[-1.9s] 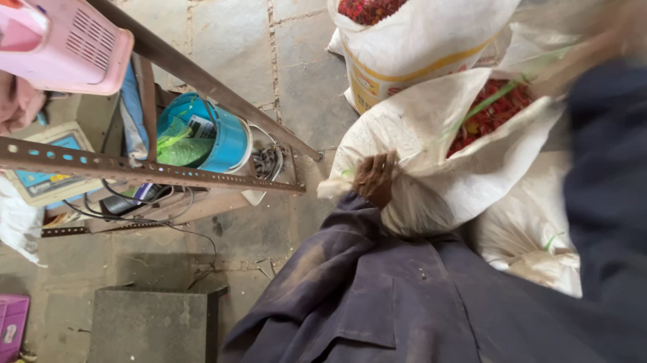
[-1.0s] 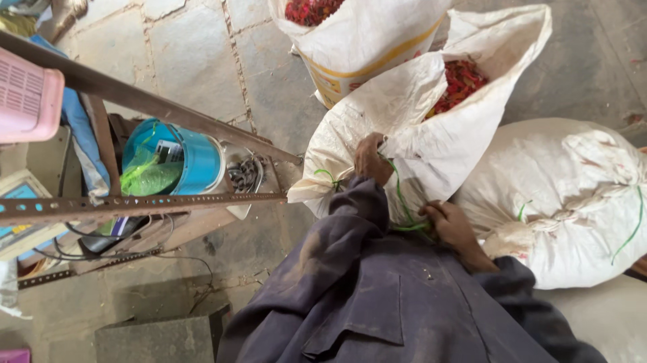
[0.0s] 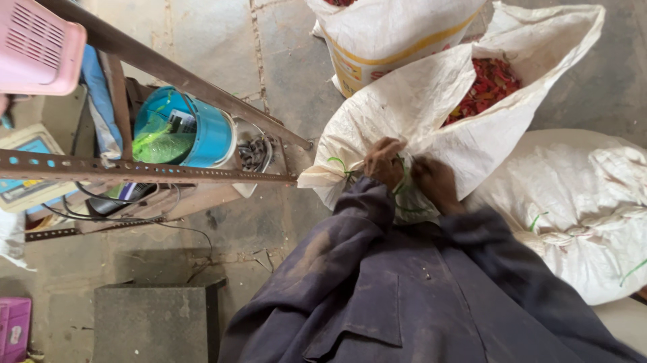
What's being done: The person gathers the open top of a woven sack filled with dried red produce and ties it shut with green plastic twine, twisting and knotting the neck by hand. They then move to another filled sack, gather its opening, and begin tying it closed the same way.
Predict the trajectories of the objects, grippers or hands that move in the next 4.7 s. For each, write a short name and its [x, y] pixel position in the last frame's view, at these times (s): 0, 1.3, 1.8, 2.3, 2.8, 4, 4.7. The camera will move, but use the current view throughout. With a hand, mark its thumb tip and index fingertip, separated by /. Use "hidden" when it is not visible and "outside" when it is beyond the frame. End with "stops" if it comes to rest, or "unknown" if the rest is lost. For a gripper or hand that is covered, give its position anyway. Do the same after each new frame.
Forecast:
white woven sack of dried chillies: [435, 131] [429, 123] [430, 118] [422, 129] [427, 130] [431, 125] [429, 121]
green plastic twine: [400, 187] [415, 194] [406, 172] [474, 83] [487, 148] [414, 172] [431, 172]
large metal sack needle: hidden [392, 121] [405, 89] outside outside hidden [416, 110]
left hand: [394, 156]/[403, 141] [403, 160]/[408, 151] [394, 158]/[402, 143] [409, 150]/[400, 126] [412, 142]/[411, 134] [416, 149]/[421, 134] [412, 141]/[417, 127]
right hand: [420, 171]/[416, 166] [390, 123]/[395, 123] [398, 99]/[396, 103] outside/[562, 9] [626, 139]/[598, 147] [436, 146]/[430, 148] [412, 122]/[418, 118]

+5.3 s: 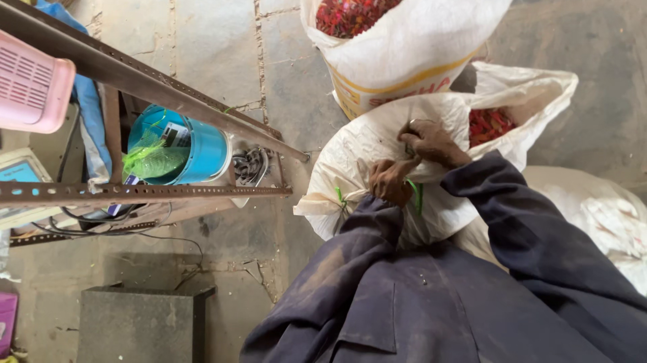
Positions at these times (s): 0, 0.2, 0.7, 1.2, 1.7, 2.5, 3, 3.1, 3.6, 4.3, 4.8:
green plastic twine: [417, 192] [435, 130] [523, 147] [446, 178] [435, 172] [442, 190] [445, 192] [441, 186] [462, 124] [497, 180] [458, 179]
large metal sack needle: [408, 131] [448, 119] outside hidden hidden [445, 131] [422, 132] [431, 137] [480, 142] [595, 151] [471, 170]
left hand: [403, 178]/[409, 160] [400, 178]/[411, 156] [427, 160]/[429, 147] [424, 161]/[428, 147] [428, 168]/[437, 150] [430, 168]/[440, 153] [430, 168]/[439, 154] [426, 168]/[436, 152] [423, 170]/[432, 143] [457, 142]/[452, 139] [447, 158]/[451, 145]
right hand: [404, 133]/[404, 135] [475, 79]/[465, 83] outside/[632, 101] [459, 198]/[454, 199] [445, 167]/[442, 168] [426, 129]/[431, 126] [424, 136]/[429, 132] [438, 97]/[441, 102] [514, 61]/[507, 64] [584, 165]/[563, 171] [478, 191]/[470, 188]

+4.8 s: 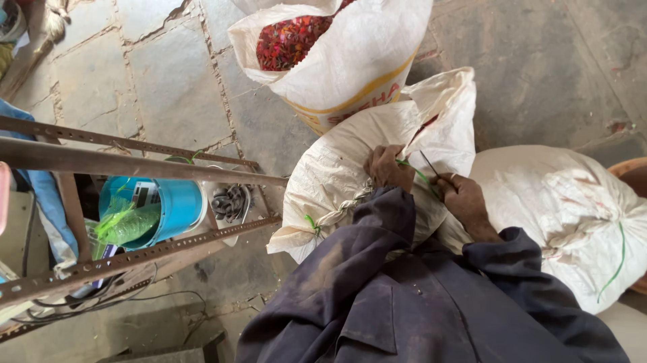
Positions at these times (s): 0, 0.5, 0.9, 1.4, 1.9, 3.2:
green plastic twine: [420, 175] [415, 175] [410, 188] [427, 188] [416, 171] [436, 172]
large metal sack needle: [430, 164] [424, 167] hidden hidden hidden [457, 194]
left hand: [403, 159]/[403, 146] [403, 165]/[405, 144] [407, 163]/[410, 145] [406, 162]/[413, 148] [405, 157]/[411, 142] [437, 120]/[429, 111]
right hand: [440, 183]/[433, 181] [437, 183]/[431, 182] [424, 160]/[417, 156] [397, 132]/[406, 127] [389, 124]/[390, 120] [466, 184]/[458, 179]

